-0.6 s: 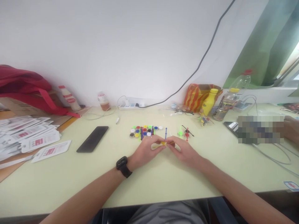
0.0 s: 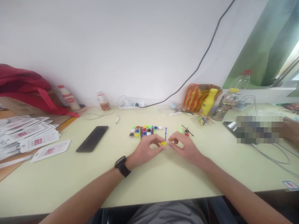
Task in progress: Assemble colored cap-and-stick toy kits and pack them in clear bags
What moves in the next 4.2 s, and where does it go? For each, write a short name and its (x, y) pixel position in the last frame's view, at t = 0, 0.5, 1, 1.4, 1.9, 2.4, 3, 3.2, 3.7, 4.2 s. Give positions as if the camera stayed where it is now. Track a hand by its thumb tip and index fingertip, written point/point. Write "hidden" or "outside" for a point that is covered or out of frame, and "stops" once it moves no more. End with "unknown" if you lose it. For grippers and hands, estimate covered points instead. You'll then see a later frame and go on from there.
right hand: (170, 144)/(170, 144) (175, 140)/(171, 129) (176, 138)/(171, 140) (174, 138)/(176, 145) (170, 144)/(170, 139) (176, 142)/(175, 150) (170, 147)/(164, 136) (170, 147)/(168, 129) (171, 143)/(175, 146) (170, 143)/(172, 145)

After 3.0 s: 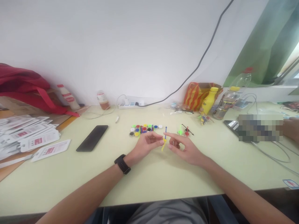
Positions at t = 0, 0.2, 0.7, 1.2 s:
left hand: (165, 143)/(162, 140) (164, 143)/(162, 140) (165, 144)/(162, 140) (168, 149)/(167, 142)
right hand: (170, 146)/(164, 135) (170, 146)/(168, 128) (171, 142)/(175, 145) (170, 142)/(172, 144)

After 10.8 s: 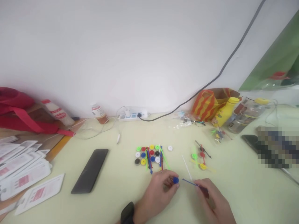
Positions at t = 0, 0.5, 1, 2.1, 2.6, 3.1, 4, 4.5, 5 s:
blue cap: (176, 180) (173, 173) (167, 170) (172, 170) (175, 173) (174, 170) (178, 175) (182, 169) (196, 161)
blue stick: (191, 183) (181, 176) (170, 172) (170, 171) (176, 173) (175, 173) (178, 172) (182, 165) (194, 158)
left hand: (179, 187)/(180, 182) (184, 192)/(179, 176) (183, 188)/(183, 182) (182, 186)/(180, 179) (182, 188)/(180, 183) (177, 182)/(176, 173) (180, 188)/(177, 176) (179, 181)/(176, 166) (176, 184)/(177, 170)
right hand: (197, 189)/(193, 188) (193, 185)/(187, 180) (186, 185)/(181, 187) (183, 184)/(181, 184) (184, 183)/(181, 182) (192, 179)/(188, 161) (181, 188)/(185, 194) (186, 177)/(189, 183) (200, 167)/(202, 173)

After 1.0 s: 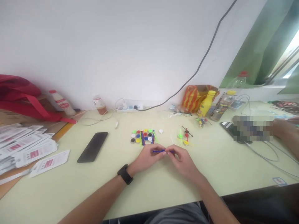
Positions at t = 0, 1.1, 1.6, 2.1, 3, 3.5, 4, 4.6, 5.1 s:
blue cap: (157, 151) (161, 149) (163, 150) (162, 147) (165, 150) (169, 146) (181, 142) stops
blue stick: (160, 151) (159, 150) (164, 150) (162, 149) (165, 147) (169, 143) (180, 140) (182, 142) (184, 144)
white cap: (161, 131) (161, 131) (161, 131) (161, 131) (161, 131) (161, 131) (161, 131) (161, 131) (162, 140)
left hand: (167, 155)/(168, 152) (166, 152)/(165, 150) (165, 151)/(165, 151) (162, 149)/(162, 145) (164, 153)/(163, 148) (164, 150)/(163, 142) (162, 154)/(164, 146) (161, 141)/(164, 132) (164, 142)/(162, 141)
right hand: (169, 153)/(166, 155) (167, 152)/(166, 154) (167, 151)/(166, 152) (173, 146)/(171, 136) (165, 154)/(168, 159) (171, 149)/(173, 153) (183, 145)/(185, 149) (177, 143)/(176, 146) (176, 134)/(176, 136)

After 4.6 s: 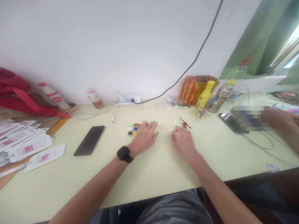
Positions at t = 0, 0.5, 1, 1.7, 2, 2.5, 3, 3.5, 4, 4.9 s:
blue cap: (179, 135) (179, 135) (179, 135) (179, 135) (179, 135) (179, 135) (179, 135) (179, 135) (179, 135) (175, 154)
blue stick: (179, 134) (180, 136) (180, 136) (180, 136) (180, 136) (180, 136) (180, 136) (180, 136) (180, 136) (172, 156)
white cap: (159, 123) (159, 133) (154, 136) (155, 137) (155, 138) (155, 134) (155, 134) (154, 134) (152, 132) (155, 136)
white stick: (171, 131) (171, 127) (156, 133) (156, 135) (156, 137) (157, 137) (157, 137) (155, 133) (151, 132) (157, 134)
green cap-and-stick toy: (177, 127) (177, 127) (177, 127) (177, 127) (177, 127) (177, 127) (177, 127) (177, 127) (177, 127) (160, 151)
black cap-and-stick toy: (185, 123) (185, 123) (185, 123) (185, 123) (185, 123) (185, 123) (185, 123) (185, 123) (185, 123) (160, 143)
left hand: (157, 133)/(161, 125) (161, 135)/(159, 134) (160, 141)/(158, 135) (157, 140)/(158, 137) (158, 141)/(158, 139) (156, 137)/(155, 134) (156, 136)/(154, 134) (154, 134)/(155, 132) (152, 135)/(148, 131) (156, 139)/(158, 133)
right hand: (175, 135)/(173, 138) (173, 126)/(172, 128) (161, 135)/(158, 136) (161, 137)/(159, 137) (160, 137)/(159, 138) (167, 129)/(162, 117) (170, 124)/(179, 142) (167, 126)/(169, 138) (191, 113)/(187, 117) (161, 147)/(162, 148)

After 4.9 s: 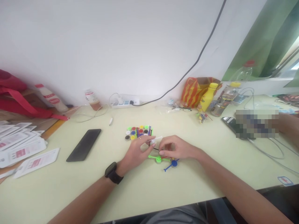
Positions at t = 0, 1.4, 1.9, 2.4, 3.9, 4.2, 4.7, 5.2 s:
white cap: (153, 142) (161, 148) stops
white stick: (156, 140) (162, 147) stops
clear plastic bag: hidden (165, 110) (175, 113) (159, 118) (151, 120) (152, 120) (145, 125) (142, 128)
left hand: (154, 145)/(157, 139) (147, 98)/(147, 100) (149, 106)/(149, 99) (149, 113)/(147, 115) (138, 112)/(150, 109) (152, 130)/(157, 109) (150, 123)/(159, 123) (153, 132)/(163, 118)
right hand: (160, 155)/(161, 155) (168, 104)/(167, 102) (174, 102)/(178, 99) (154, 113)/(153, 103) (163, 114)/(165, 113) (164, 112)/(163, 112) (160, 124)/(151, 120) (168, 143)/(151, 134)

